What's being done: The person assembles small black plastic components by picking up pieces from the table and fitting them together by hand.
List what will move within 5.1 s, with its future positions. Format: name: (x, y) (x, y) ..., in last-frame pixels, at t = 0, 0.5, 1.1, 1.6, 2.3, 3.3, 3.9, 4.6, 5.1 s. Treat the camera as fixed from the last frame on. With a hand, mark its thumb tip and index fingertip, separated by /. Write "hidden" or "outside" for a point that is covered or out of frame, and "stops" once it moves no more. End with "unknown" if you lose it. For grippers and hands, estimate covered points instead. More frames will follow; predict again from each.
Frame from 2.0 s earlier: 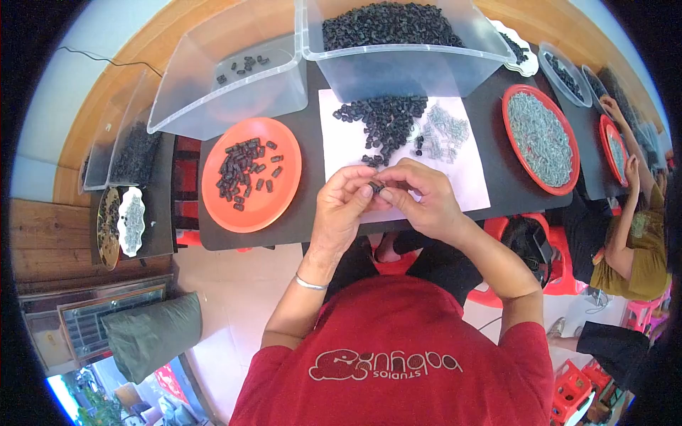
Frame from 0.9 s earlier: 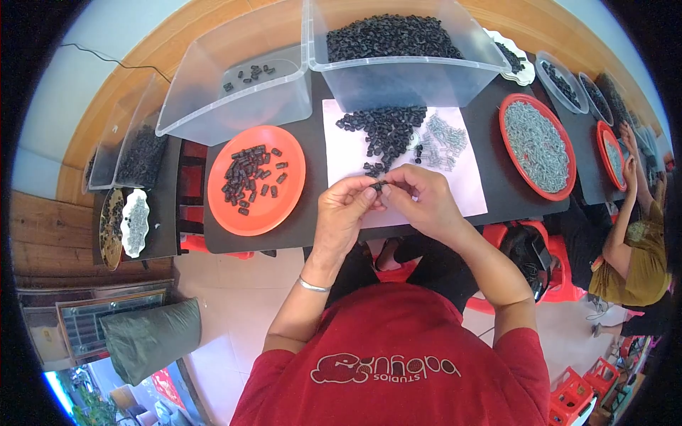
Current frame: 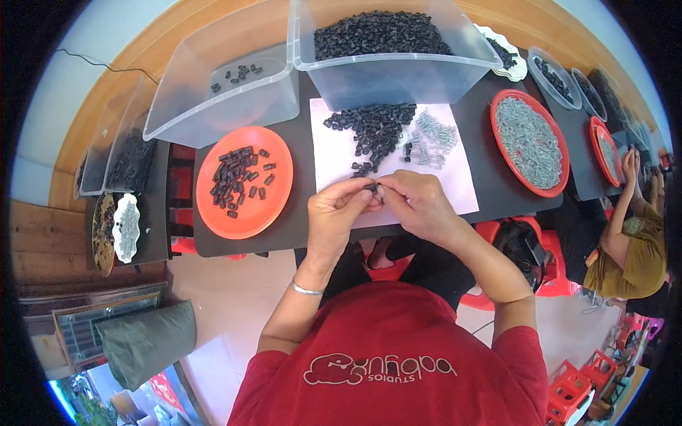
small black plastic assembly: (373, 187) (370, 192) (371, 208) (373, 212) (376, 210) (376, 201) (366, 189) stops
left hand: (367, 193)/(371, 180) (363, 195)/(363, 188) (369, 210)/(369, 197) (369, 212)/(361, 173) (376, 210)/(363, 169) (369, 199)/(364, 170) (357, 191)/(363, 180) (360, 191)/(363, 181) (360, 186)/(363, 177)
right hand: (384, 193)/(380, 188) (378, 200)/(375, 191) (380, 215)/(375, 197) (376, 220)/(355, 208) (383, 215)/(368, 207) (379, 210)/(365, 193) (379, 194)/(375, 184) (375, 188)/(370, 188) (373, 188)/(370, 185)

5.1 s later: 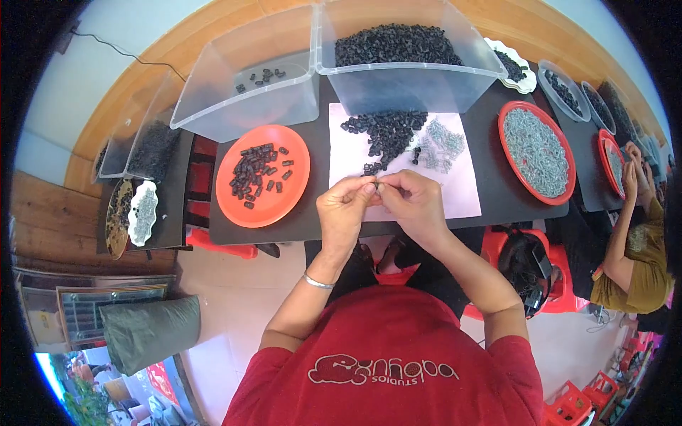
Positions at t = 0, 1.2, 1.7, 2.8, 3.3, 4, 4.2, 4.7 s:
left hand: (371, 186)/(374, 178) (374, 192)/(369, 170) (370, 190)/(371, 170) (318, 174)/(313, 157) (389, 177)/(390, 162) (367, 152)/(361, 123) (355, 153)/(356, 126) (349, 171)/(350, 145)
right hand: (383, 188)/(380, 185) (381, 202)/(375, 187) (382, 199)/(375, 186) (457, 175)/(448, 172) (455, 178)/(446, 174) (450, 182)/(443, 179) stops

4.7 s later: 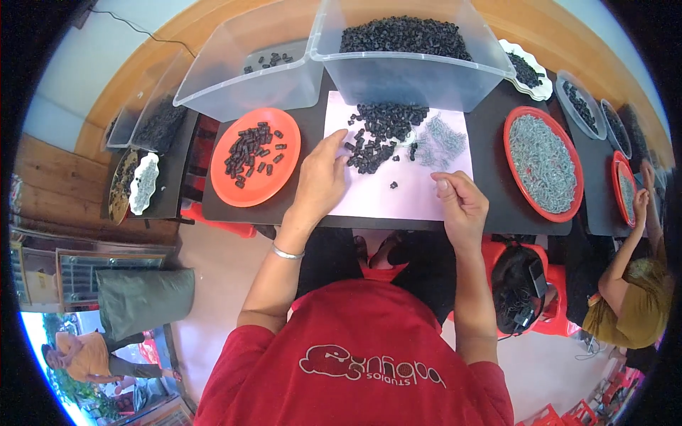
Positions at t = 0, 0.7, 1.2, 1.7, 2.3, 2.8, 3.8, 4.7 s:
left hand: (342, 159)/(345, 133) (361, 151)/(362, 140) (364, 149)/(362, 143) (371, 149)/(371, 138) (364, 142)/(363, 134) (382, 159)/(384, 152) (408, 170)/(413, 163) (389, 170)/(396, 161)
right hand: (440, 182)/(435, 178) (439, 184)/(435, 179) (435, 183)/(433, 178) (431, 171)/(431, 163) (433, 169)/(431, 160) (418, 170)/(422, 151) (443, 173)/(443, 167) (408, 177)/(411, 171)

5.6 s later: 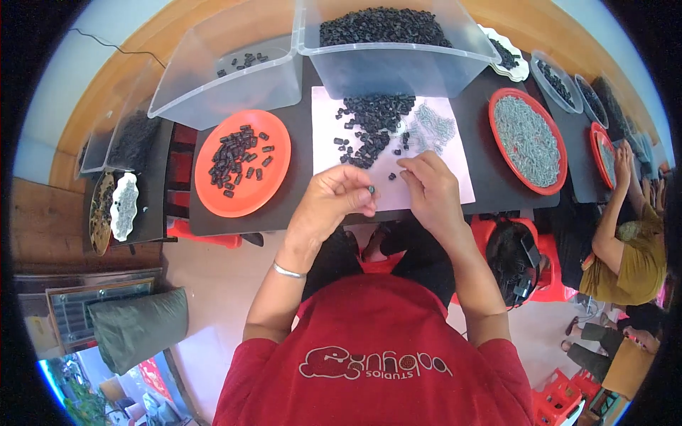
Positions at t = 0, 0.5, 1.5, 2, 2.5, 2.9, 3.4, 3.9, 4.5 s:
black plastic housing: (371, 190) (364, 182) (368, 180) (372, 182) (381, 193) (383, 197) (374, 190) (379, 190) (351, 182)
small black plastic plunger: (392, 176) (386, 176) (373, 178) (376, 180) hidden hidden hidden hidden hidden
left hand: (368, 196)/(369, 186) (362, 185)/(364, 175) (362, 183)/(364, 173) (367, 184)/(371, 175) (376, 192)/(375, 188) (381, 198)/(368, 167) (359, 173)/(364, 163) (374, 187)/(366, 165) (375, 191)/(370, 163)
right hand: (402, 179)/(400, 173) (403, 183)/(394, 173) (380, 182)/(376, 173) (380, 182)/(378, 175) (388, 196)/(383, 189) (383, 207)/(363, 193) (382, 196)/(370, 180) (382, 198)/(372, 181) (373, 200)/(365, 185)

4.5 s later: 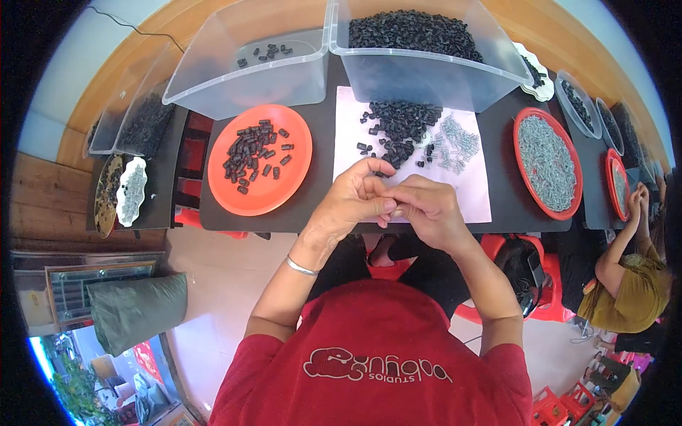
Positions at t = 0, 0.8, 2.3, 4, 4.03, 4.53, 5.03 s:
black plastic housing: (373, 190) (332, 175) hidden hidden hidden hidden hidden
black plastic housing: hidden hidden (370, 161) (389, 187) (390, 188) (396, 230) (378, 200)
left hand: (396, 202)/(393, 172) (334, 180)/(335, 169) (363, 159)/(369, 152) (388, 192)/(391, 171) (389, 193)/(392, 172) (391, 234)/(402, 218) (378, 205)/(381, 188)
right hand: (393, 210)/(387, 194) (438, 202)/(438, 189) (431, 169)/(433, 166) (409, 191)/(405, 186) (408, 192)/(404, 188) (409, 235)/(409, 228) (432, 188)/(432, 183)

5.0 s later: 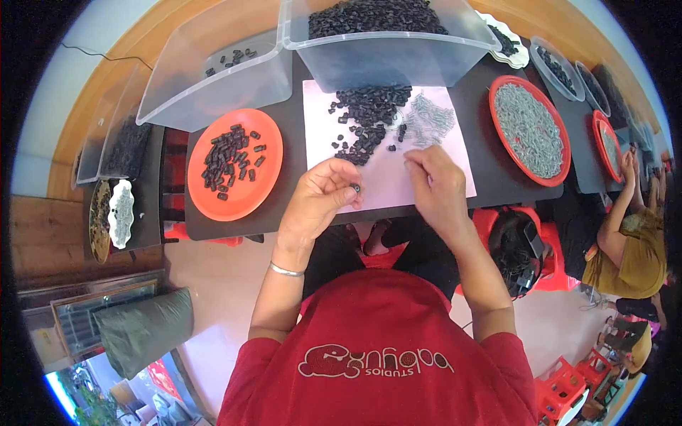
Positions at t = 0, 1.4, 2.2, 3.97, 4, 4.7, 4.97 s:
black plastic housing: (355, 187) (356, 169) (352, 170) stops
small black plastic plunger: (391, 148) (360, 169) (357, 170) hidden hidden hidden hidden
left hand: (356, 193)/(356, 175) (349, 172)/(351, 162) (345, 173)/(347, 162) (339, 173)/(344, 163) stops
right hand: (410, 169)/(408, 163) (372, 172)/(362, 162) (369, 172)/(365, 167) (379, 168)/(374, 158) (385, 168)/(379, 158) (394, 163)/(389, 158) (393, 169)/(388, 163)

